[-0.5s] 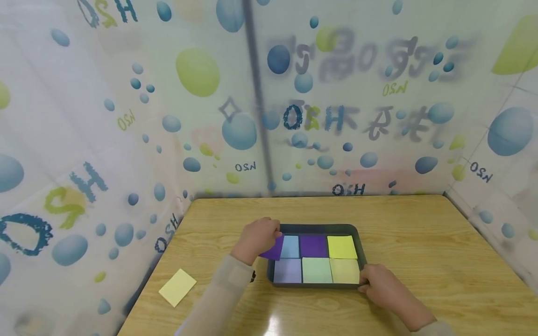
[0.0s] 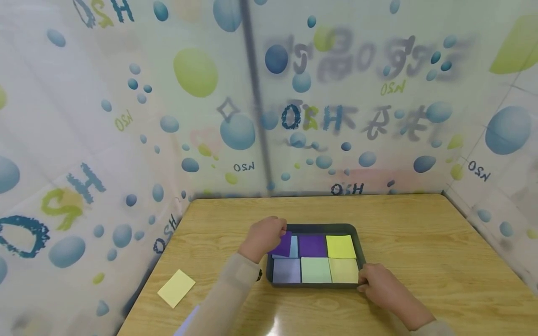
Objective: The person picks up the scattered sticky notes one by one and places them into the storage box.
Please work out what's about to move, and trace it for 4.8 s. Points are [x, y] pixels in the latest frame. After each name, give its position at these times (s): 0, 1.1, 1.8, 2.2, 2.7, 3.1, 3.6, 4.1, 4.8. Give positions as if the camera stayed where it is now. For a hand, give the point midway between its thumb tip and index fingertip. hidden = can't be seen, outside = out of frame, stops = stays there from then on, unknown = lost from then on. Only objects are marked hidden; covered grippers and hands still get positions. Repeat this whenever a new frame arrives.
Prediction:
dark purple sticky note: [282, 245] [296, 243] [304, 243] [309, 243] [312, 244] stops
left hand: [279, 235] [297, 234] [304, 233] [309, 234] [312, 235] stops

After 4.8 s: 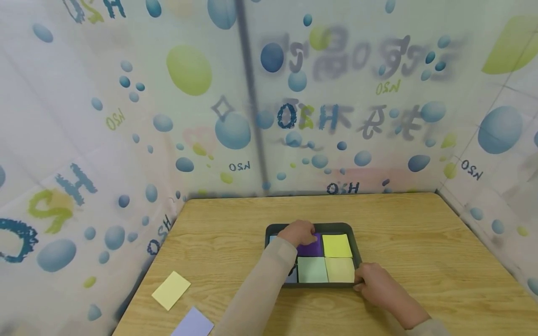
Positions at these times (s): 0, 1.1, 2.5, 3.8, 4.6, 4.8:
left hand: [311, 237] [311, 241] [287, 247] [267, 251] [252, 256] [248, 258]

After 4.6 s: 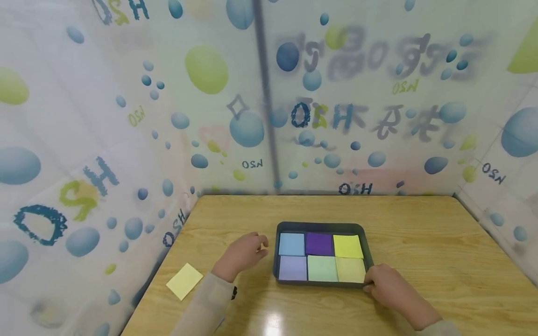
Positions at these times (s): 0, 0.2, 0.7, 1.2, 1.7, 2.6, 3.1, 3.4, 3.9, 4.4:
lavender sticky note: [206, 320] [206, 320] [206, 320] [206, 320] [206, 320] [203, 322] [202, 322] [202, 318] [211, 309] [219, 297]
left hand: [263, 252] [259, 254] [246, 268] [230, 285] [218, 301] [209, 313] [208, 310] [208, 301] [216, 290] [223, 281]

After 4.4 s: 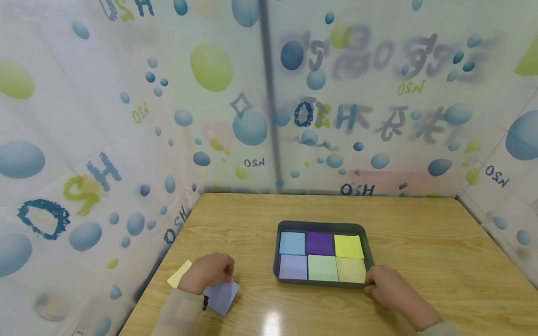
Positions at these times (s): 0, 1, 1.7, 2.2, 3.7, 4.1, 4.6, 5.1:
lavender sticky note: [221, 295] [239, 275] [259, 262] [275, 256] [292, 260] [293, 263] [294, 266] [295, 267]
left hand: [224, 279] [237, 260] [256, 247] [270, 241] [289, 244] [288, 248] [289, 251] [291, 257]

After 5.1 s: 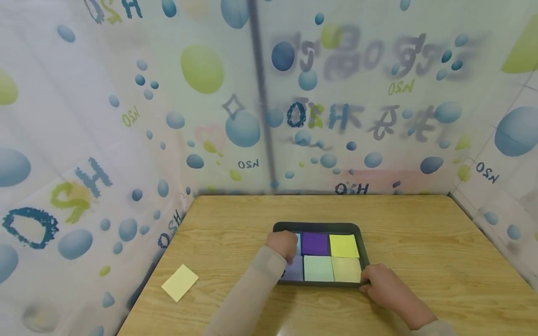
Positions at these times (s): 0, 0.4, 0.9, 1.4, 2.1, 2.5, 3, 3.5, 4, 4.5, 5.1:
left hand: [286, 258] [285, 258] [286, 256] [283, 251] [273, 253] [259, 255] [246, 261] [224, 265] [201, 269] [186, 272] [187, 277]

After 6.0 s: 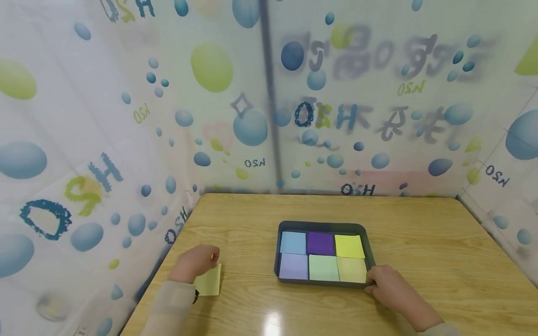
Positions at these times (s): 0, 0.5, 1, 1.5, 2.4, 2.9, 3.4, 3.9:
pale yellow sticky note: [208, 280] [233, 270] [263, 258] [288, 253] [337, 252] [354, 262] [357, 265] [357, 267]
left hand: [211, 265] [237, 255] [264, 244] [286, 242] [337, 241] [354, 250] [358, 253] [356, 258]

